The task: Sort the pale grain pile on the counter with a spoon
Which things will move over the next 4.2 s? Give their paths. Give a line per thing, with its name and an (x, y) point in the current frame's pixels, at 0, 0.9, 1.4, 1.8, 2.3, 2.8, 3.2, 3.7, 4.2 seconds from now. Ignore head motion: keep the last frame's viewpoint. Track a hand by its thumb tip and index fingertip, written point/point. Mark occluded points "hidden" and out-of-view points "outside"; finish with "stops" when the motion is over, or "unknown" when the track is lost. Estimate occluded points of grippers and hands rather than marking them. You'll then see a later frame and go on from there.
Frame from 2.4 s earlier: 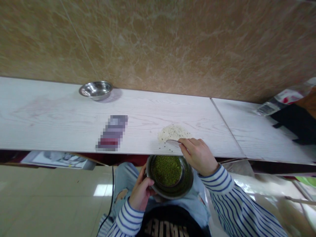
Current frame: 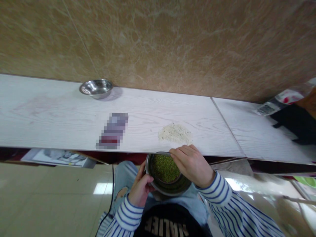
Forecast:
clear plastic spoon: (165, 153) (176, 136) (170, 139) (175, 137) (174, 138) (170, 135) (170, 139) (173, 141) (173, 142)
right hand: (174, 156)/(170, 153) (182, 140)/(179, 137) (176, 142)/(173, 140) (181, 141)/(179, 138) (180, 141)/(177, 138) (176, 138)/(173, 136) (178, 140)/(175, 138) (181, 143)/(177, 141) (180, 145)/(177, 142)

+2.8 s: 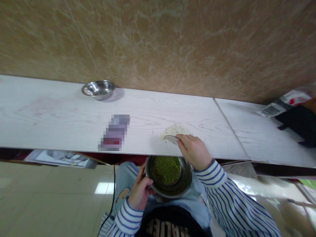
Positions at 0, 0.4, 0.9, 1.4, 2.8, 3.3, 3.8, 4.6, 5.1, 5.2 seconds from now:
clear plastic spoon: (173, 138) (173, 141) (176, 144) (176, 145) (173, 146) (174, 144) (175, 141) (173, 144) (176, 143) (176, 143)
right hand: (178, 140)/(175, 138) (181, 143)/(178, 140) (183, 146)/(180, 143) (183, 147)/(180, 144) (180, 150)/(177, 147) (180, 150)/(179, 145) (181, 146)/(177, 141) (180, 149)/(176, 145) (183, 148)/(179, 144) (183, 147)/(179, 143)

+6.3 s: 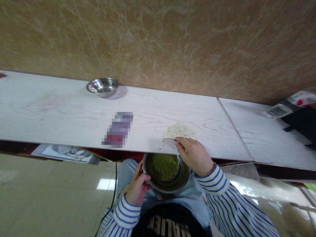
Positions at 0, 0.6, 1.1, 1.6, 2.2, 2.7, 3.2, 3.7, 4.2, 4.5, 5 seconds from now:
clear plastic spoon: (171, 141) (167, 150) (175, 134) (184, 122) (172, 128) (176, 131) (174, 133) (171, 138) (173, 139) (172, 140) (182, 145)
right hand: (177, 144)/(174, 141) (175, 153)/(171, 150) (179, 140)/(177, 137) (189, 124)/(187, 122) (178, 129)/(176, 127) (182, 133)/(178, 130) (180, 134)/(177, 132) (178, 140)/(175, 138) (180, 142)/(176, 139) (178, 143)/(175, 140) (189, 147)/(185, 144)

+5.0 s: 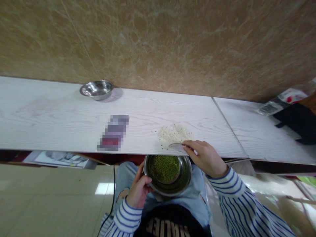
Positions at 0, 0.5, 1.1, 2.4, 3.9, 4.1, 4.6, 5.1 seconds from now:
steel bowl of green mung beans: (168, 174) (168, 174) (168, 174) (167, 174) (165, 174) (164, 174) stops
clear plastic spoon: (178, 145) (178, 149) (176, 147) (170, 145) (170, 144) (169, 145) (162, 154) (182, 143)
left hand: (150, 178)/(147, 161) (151, 178)/(147, 160) (150, 178)/(146, 160) (149, 179)/(145, 161) (148, 178)/(144, 161) (146, 178)/(143, 162) (146, 180)/(140, 163) (145, 180)/(140, 163)
right hand: (185, 147)/(181, 144) (185, 150)/(181, 148) (184, 150)/(180, 147) (177, 147)/(173, 145) (177, 146)/(174, 144) (177, 147)/(173, 144) (170, 159)/(165, 155) (189, 148)/(186, 144)

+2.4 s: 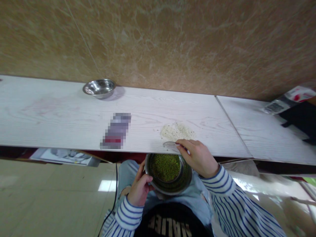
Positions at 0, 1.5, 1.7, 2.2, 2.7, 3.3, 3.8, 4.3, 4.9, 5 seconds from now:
clear plastic spoon: (172, 144) (172, 143) (171, 144) (164, 153) (184, 142) (185, 145) (184, 147) (183, 147) (181, 149) (180, 149)
right hand: (179, 146)/(175, 144) (179, 145)/(176, 143) (179, 146)/(175, 143) (172, 158)/(167, 154) (191, 147)/(188, 143) (193, 151)/(188, 146) (192, 151)/(188, 147) (191, 152)/(187, 148) (189, 153)/(184, 149) (187, 153)/(183, 149)

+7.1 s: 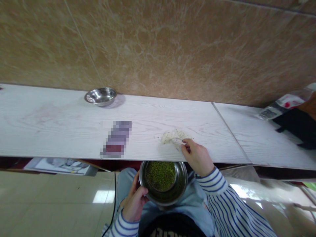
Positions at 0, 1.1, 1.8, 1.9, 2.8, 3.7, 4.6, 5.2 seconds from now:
steel bowl of green mung beans: (163, 182) (165, 181) (165, 181) (165, 181) (165, 181) (165, 181) (162, 180) (157, 177)
clear plastic spoon: (179, 142) (173, 143) (175, 147) (175, 148) (172, 145) (169, 145) (167, 135) (159, 143)
left hand: (146, 188)/(141, 170) (148, 188)/(143, 170) (148, 188)/(142, 170) (147, 188)/(142, 170) (148, 188)/(142, 170) (147, 188)/(142, 170) (145, 187)/(140, 169) (141, 184)/(136, 166)
right hand: (184, 145)/(182, 141) (180, 146)/(176, 143) (182, 151)/(178, 148) (182, 152)/(179, 148) (179, 149)/(175, 147) (175, 149)/(171, 146) (172, 139)/(170, 137) (166, 145)/(163, 143)

